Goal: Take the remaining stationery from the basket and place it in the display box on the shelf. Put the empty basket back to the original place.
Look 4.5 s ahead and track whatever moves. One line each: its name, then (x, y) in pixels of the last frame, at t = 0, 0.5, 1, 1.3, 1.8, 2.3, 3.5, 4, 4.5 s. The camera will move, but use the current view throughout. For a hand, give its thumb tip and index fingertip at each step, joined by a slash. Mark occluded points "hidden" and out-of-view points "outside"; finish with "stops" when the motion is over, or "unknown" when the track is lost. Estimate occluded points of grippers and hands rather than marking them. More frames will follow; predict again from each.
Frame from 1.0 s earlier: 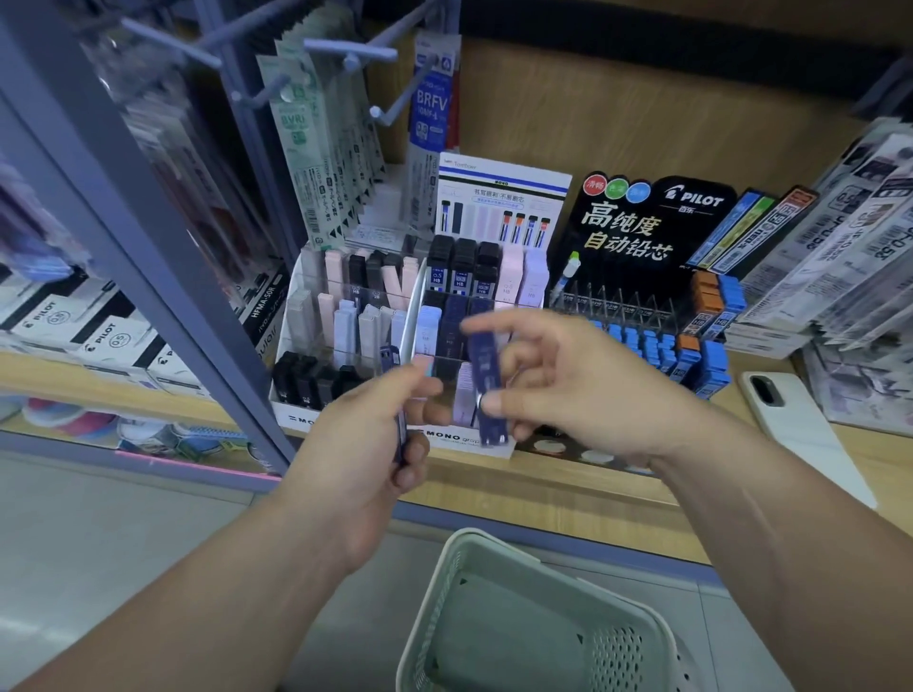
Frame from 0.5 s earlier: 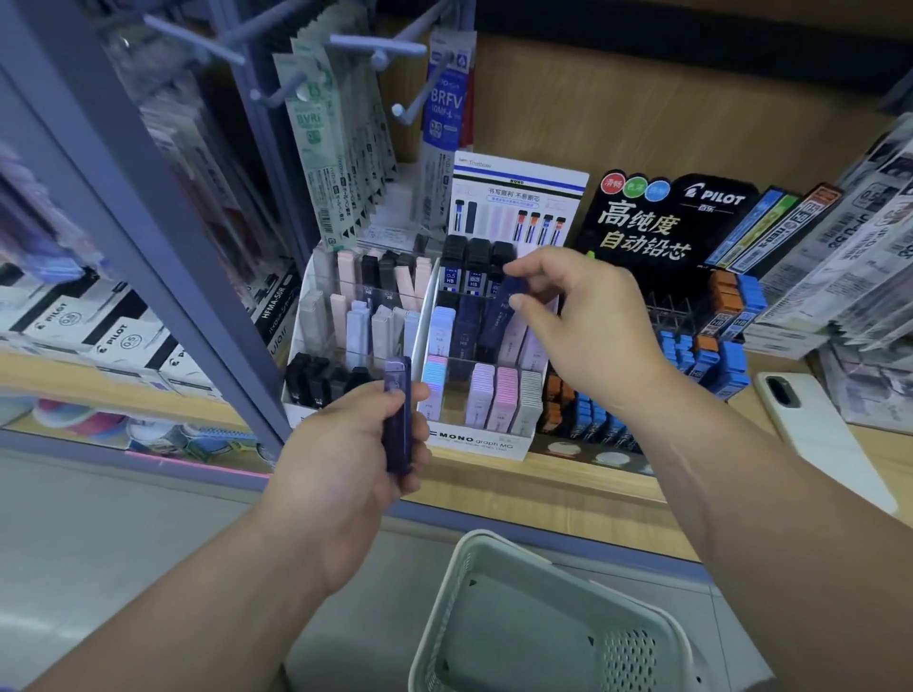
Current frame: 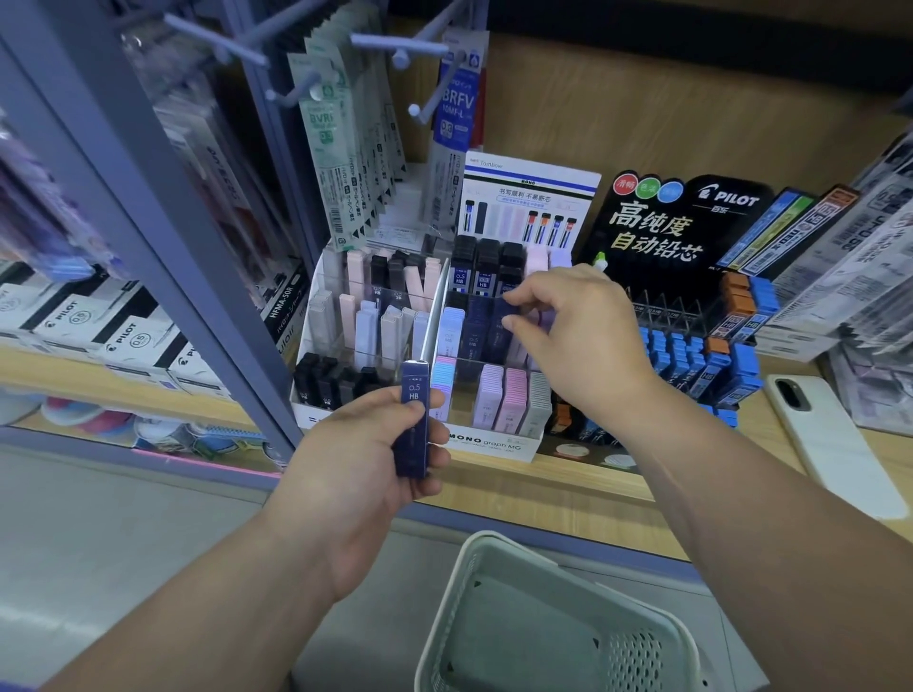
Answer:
navy pencil lead case: (412, 419) (419, 420) (477, 401) (524, 357) (506, 329) (500, 334) hidden hidden hidden
pale mint plastic basket: (556, 631) (556, 631) (556, 631) (556, 631) (556, 631) (556, 631) (556, 631) (543, 659) (566, 662)
left hand: (416, 407)/(447, 401) (423, 409)/(452, 404) (479, 392)/(485, 386) (491, 373)/(484, 363) (443, 386)/(434, 358) (435, 386)/(433, 358) (478, 566)/(471, 516) (457, 595)/(461, 549) (471, 581)/(476, 526)
right hand: (509, 320)/(509, 304) (504, 338)/(502, 318) (509, 349)/(494, 330) (540, 328)/(537, 308) (526, 311)/(516, 289) (518, 325)/(514, 307) (707, 625)/(710, 597) outside/(688, 685) outside

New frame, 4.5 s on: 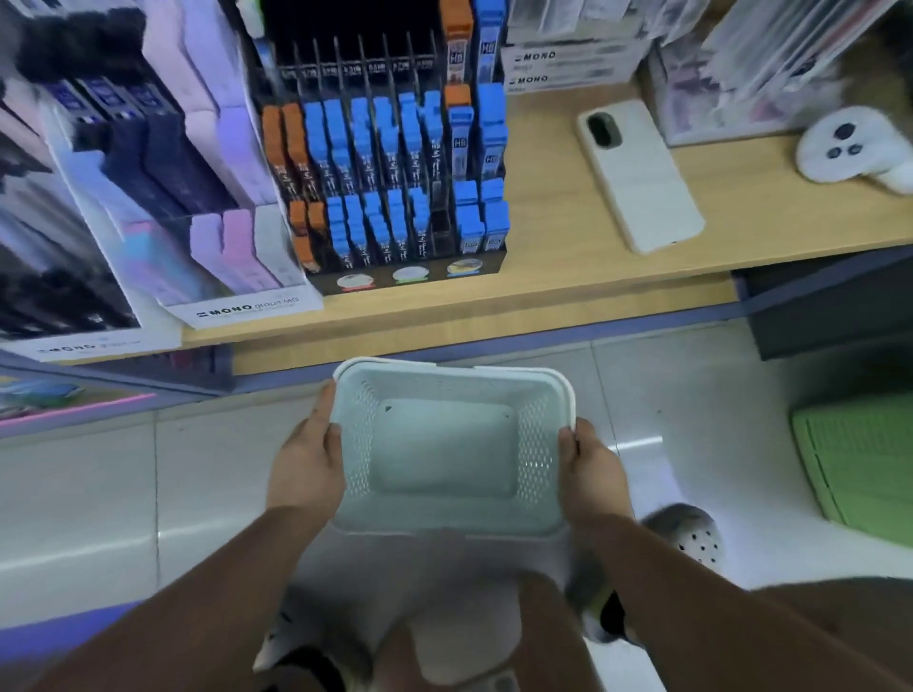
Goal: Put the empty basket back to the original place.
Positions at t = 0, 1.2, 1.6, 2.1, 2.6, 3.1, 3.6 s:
pale mint plastic basket: (449, 448) hidden hidden hidden outside outside outside

